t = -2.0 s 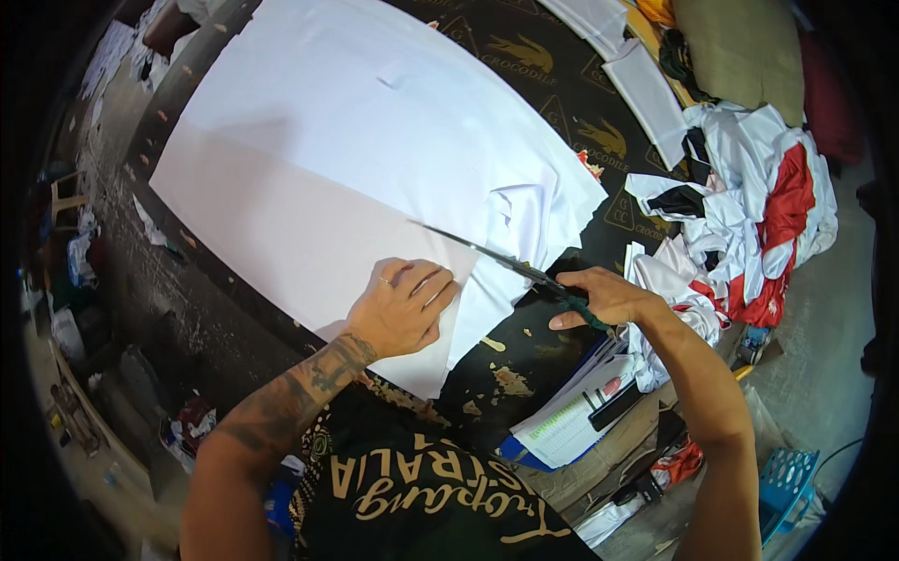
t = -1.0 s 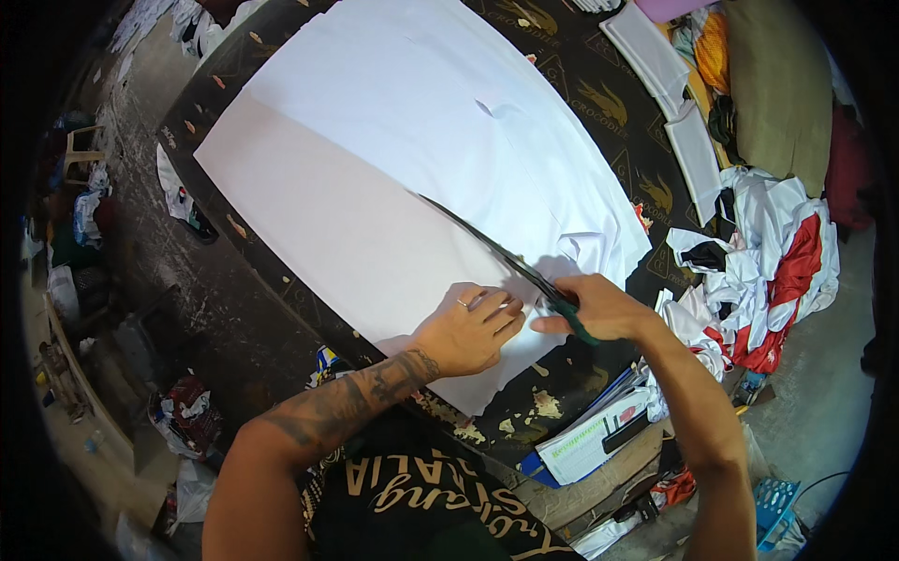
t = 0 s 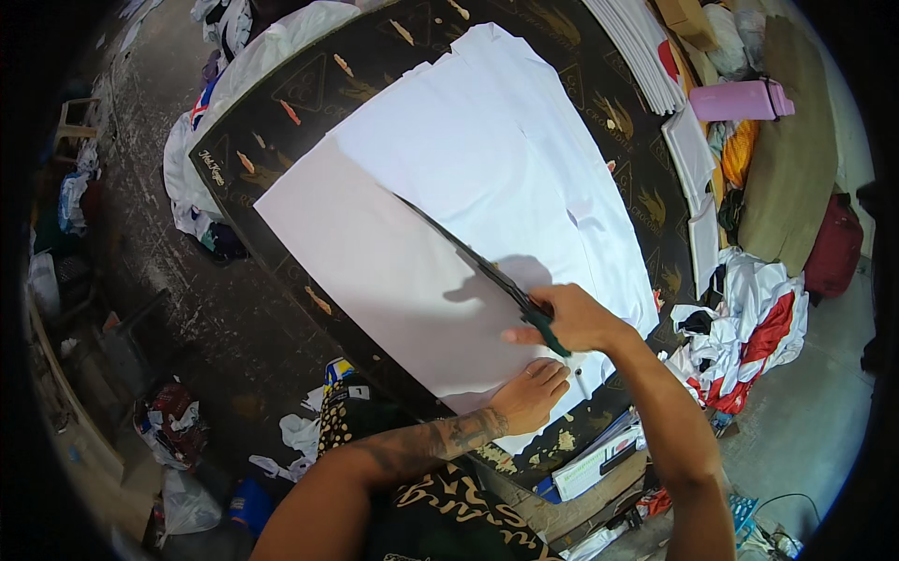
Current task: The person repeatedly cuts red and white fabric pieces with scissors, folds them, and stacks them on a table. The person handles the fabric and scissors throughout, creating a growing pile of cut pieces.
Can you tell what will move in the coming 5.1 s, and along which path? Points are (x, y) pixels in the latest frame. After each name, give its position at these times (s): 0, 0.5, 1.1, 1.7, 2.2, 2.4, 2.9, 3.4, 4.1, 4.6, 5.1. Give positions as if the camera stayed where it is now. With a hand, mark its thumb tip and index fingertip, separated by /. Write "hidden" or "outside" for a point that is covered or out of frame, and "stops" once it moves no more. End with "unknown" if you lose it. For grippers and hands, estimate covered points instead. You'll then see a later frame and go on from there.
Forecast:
large green-handled scissors: (503, 280) (441, 241) (625, 342) (566, 430) (588, 435) stops
white folded fabric panel with red inside: (393, 280) (402, 281) (440, 301) (441, 284) (424, 307) (429, 342) (422, 277) (419, 244) (676, 227) (643, 191) (643, 191)
white fabric offcut: (506, 175) (506, 175) (523, 180) hidden hidden hidden hidden hidden hidden hidden hidden
thick stack of white and red panels: (639, 49) (639, 49) (639, 49) (639, 49) (639, 49) (639, 49) (639, 49) (639, 49) (639, 49) (613, 44) (611, 30)
left hand: (546, 409)/(562, 385) (548, 405)/(561, 386) (507, 198)/(476, 128) (489, 434)/(507, 422) (501, 473)/(507, 465) (400, 382)/(399, 383) (398, 390)/(393, 375) (379, 258)/(356, 225) (706, 173)/(694, 148) (587, 9)/outside (585, 6)/outside
right hand: (509, 339)/(554, 324) (445, 303)/(501, 297) (584, 372)/(597, 386) (544, 450)/(556, 448) (500, 453)/(520, 427) (503, 427)/(514, 404) (490, 370)/(489, 353) (540, 260)/(573, 242) (530, 288)/(567, 285) (523, 297)/(566, 292) (536, 295)/(573, 292)

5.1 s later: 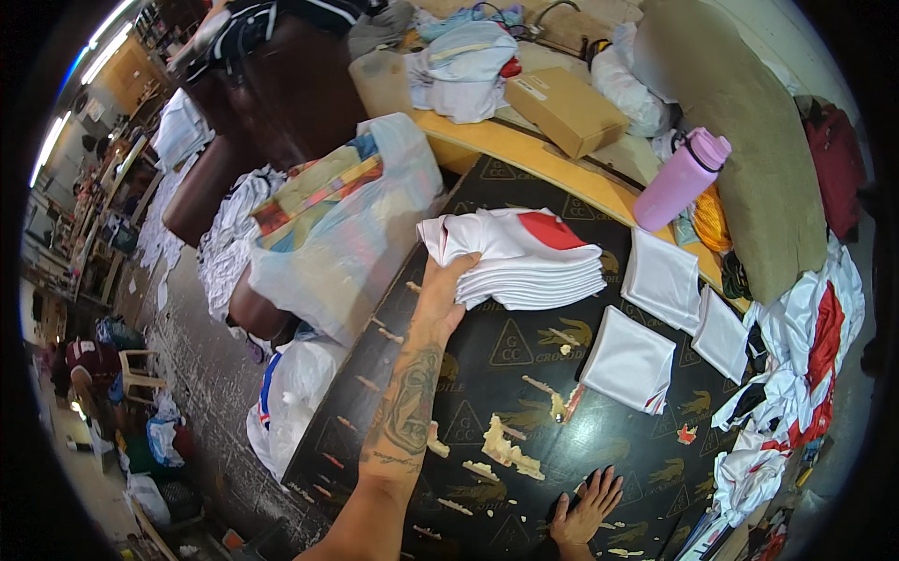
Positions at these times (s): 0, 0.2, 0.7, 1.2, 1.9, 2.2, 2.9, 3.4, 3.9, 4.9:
white folded fabric panel with red inside: (628, 360) (628, 360) (628, 360) (628, 360) (628, 360) (628, 360) (508, 193) (517, 179) stops
thick stack of white and red panels: (517, 255) (475, 220) (455, 91) (345, 174) (339, 192) stops
left hand: (480, 258)/(469, 229) (463, 220)/(447, 190) (439, 57)/(420, 40) (291, 209)/(274, 196) (302, 255)/(292, 217) (530, 327)/(512, 302) (496, 195)/(490, 165) (502, 194)/(490, 161) (613, 253)/(591, 228) (704, 364)/(715, 330)
right hand: (565, 494)/(600, 473) (567, 492)/(603, 470) (567, 492)/(603, 470) (565, 493)/(602, 468) (568, 493)/(602, 470) (560, 494)/(596, 472) (557, 493)/(593, 470) (556, 497)/(594, 474) (553, 495)/(590, 472) (546, 494)/(582, 471)

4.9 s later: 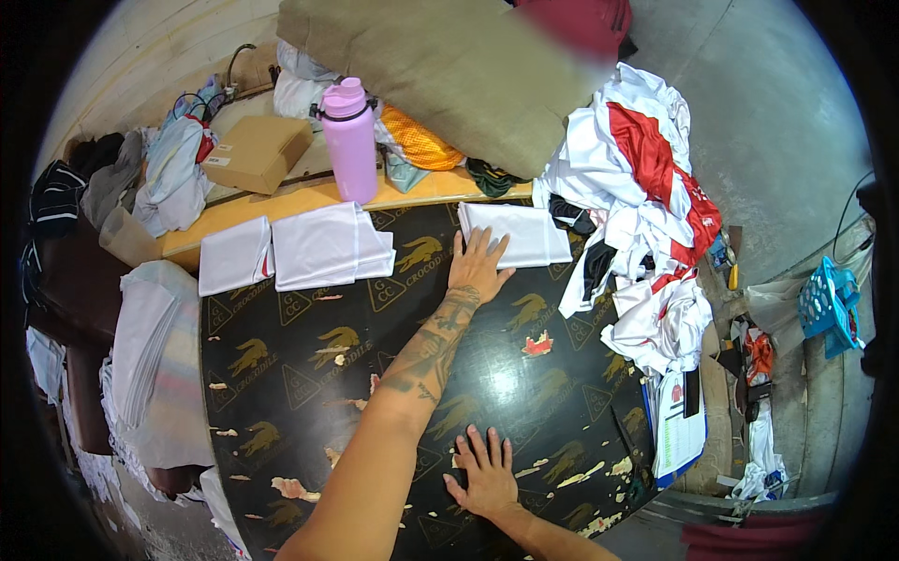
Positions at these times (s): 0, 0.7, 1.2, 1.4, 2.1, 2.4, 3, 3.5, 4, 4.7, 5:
narrow folded white fabric piece: (514, 234) (453, 231) stops
white fabric with curved red panel: hidden (645, 164) (645, 164) (641, 156) (586, 555) outside outside outside hidden (294, 551) (303, 557)
white fabric with angular red panel: hidden hidden hidden hidden hidden hidden hidden hidden hidden (417, 435) (439, 481)
left hand: (510, 271)/(499, 235) (452, 308)/(432, 271) (432, 395)/(406, 367) (432, 401)/(406, 370) (506, 543)/(511, 520) outside outside outside unknown
right hand: (447, 478)/(462, 440) (443, 471)/(457, 432) (609, 241)/(605, 251) (635, 168)/(637, 179) (640, 544)/(646, 530) (552, 511)/(551, 485) outside/(506, 560) unknown

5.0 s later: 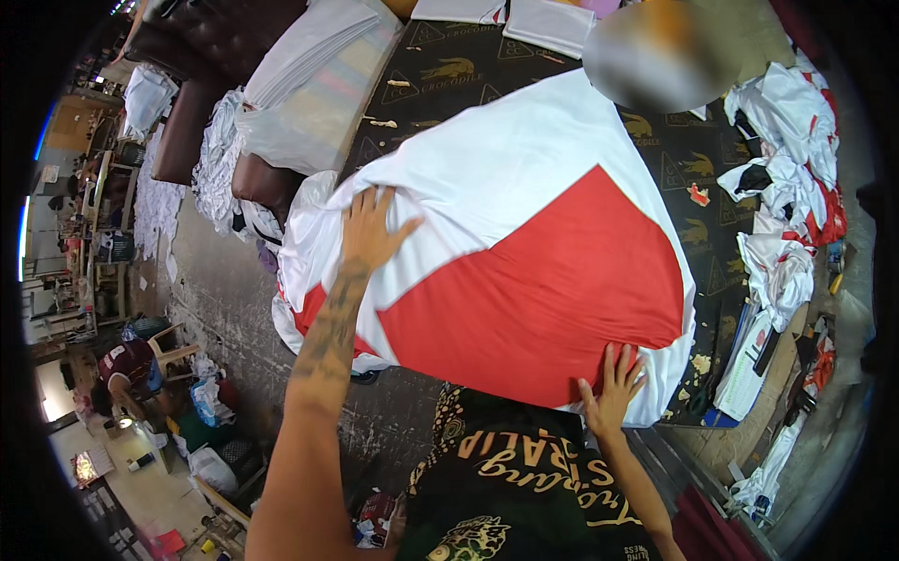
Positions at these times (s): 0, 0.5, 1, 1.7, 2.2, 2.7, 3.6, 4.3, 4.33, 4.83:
large green-handled scissors: hidden hidden (702, 367) (577, 413) (572, 405) (563, 382) (521, 279) (506, 197) (558, 212) (738, 362)
white fabric with curved red panel: (379, 280) (441, 255) (425, 280) (456, 332) (437, 309) (426, 291) (406, 270) (383, 304) (394, 306) (473, 306)
white fabric with angular red panel: (555, 273) (604, 213) (605, 214) (605, 214) (605, 214) (605, 214) (605, 214) (605, 214) (605, 214) (624, 302)
left hand: (414, 222)/(387, 183) (471, 137)/(446, 96) (565, 393)/(568, 385) (558, 407)/(556, 402) (549, 413)/(551, 402) (550, 420)/(552, 408) (560, 408)/(560, 402) (460, 305)/(453, 292) (456, 280)/(442, 265) (567, 367)/(578, 354)
right hand: (581, 382)/(614, 348) (686, 295)/(717, 264) (690, 389)/(703, 380) (580, 468)/(583, 441) (571, 458)/(582, 443) (559, 432)/(576, 433) (506, 316)/(542, 333) (503, 226)/(521, 239) (551, 246)/(567, 258) (704, 387)/(723, 384)

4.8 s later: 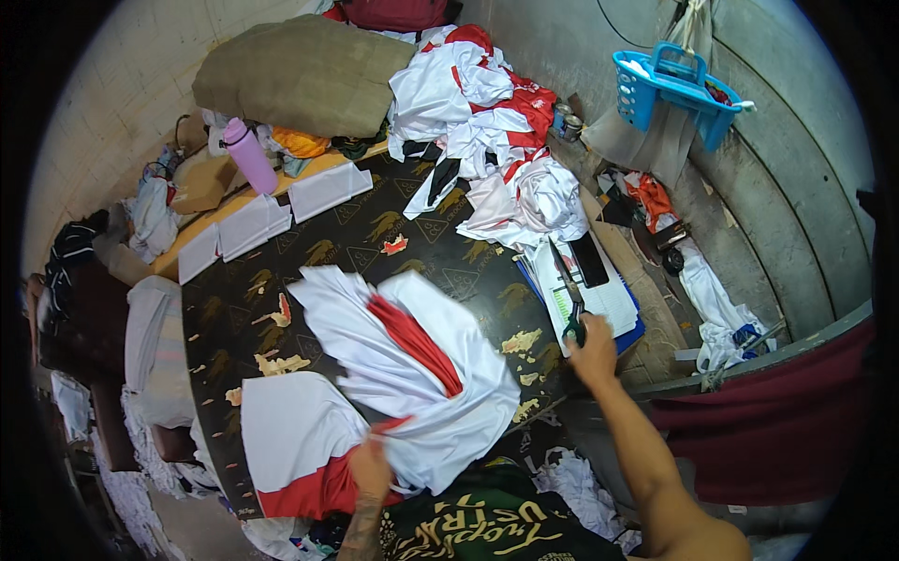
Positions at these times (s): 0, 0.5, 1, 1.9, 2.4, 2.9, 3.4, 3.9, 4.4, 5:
white fabric with curved red panel: (302, 449) (324, 496) (283, 428) (327, 384) (345, 379) (350, 450) (324, 394) (332, 379) (324, 367) (341, 379)
white fabric with angular red panel: (421, 365) (467, 163) (480, 135) stops
left hand: (412, 443)/(413, 428) (330, 493)/(326, 486) (236, 385)/(218, 365) (243, 322)/(223, 306) (301, 526)/(330, 516) outside (219, 391)/(220, 399) (228, 358)/(222, 362) (321, 360)/(310, 339) (286, 444)/(263, 432)
right hand: (556, 348)/(574, 327) (456, 218)/(475, 175) (410, 429)/(418, 417) (369, 263)/(361, 232) (506, 440)/(508, 427) (552, 466)/(560, 439) (440, 279)/(451, 287) (428, 251)/(442, 258) (444, 316)/(451, 305) (486, 372)/(493, 363)

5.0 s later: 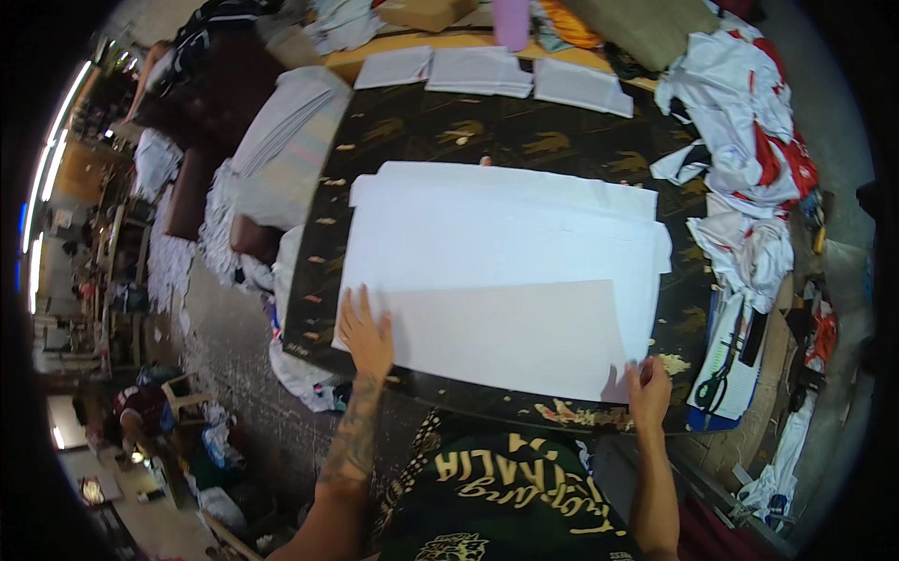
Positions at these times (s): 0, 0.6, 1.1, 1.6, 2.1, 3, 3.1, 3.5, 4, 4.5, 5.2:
white fabric with curved red panel: (499, 280) (497, 258) (490, 265) (500, 278) stops
white fabric with angular red panel: (744, 157) (744, 157) (744, 157) (744, 157) (744, 157) (736, 149) (647, 158) (571, 228) (449, 271) (449, 359) (493, 300)
left hand: (393, 309)/(375, 284) (398, 218)/(391, 197) (356, 318)/(338, 311) (433, 296)/(417, 260) (568, 326)/(575, 300) unknown
right hand: (626, 366)/(636, 363) (611, 283)/(613, 250) (577, 358)/(590, 325) (613, 370)/(624, 354) (736, 224)/(739, 225) unknown

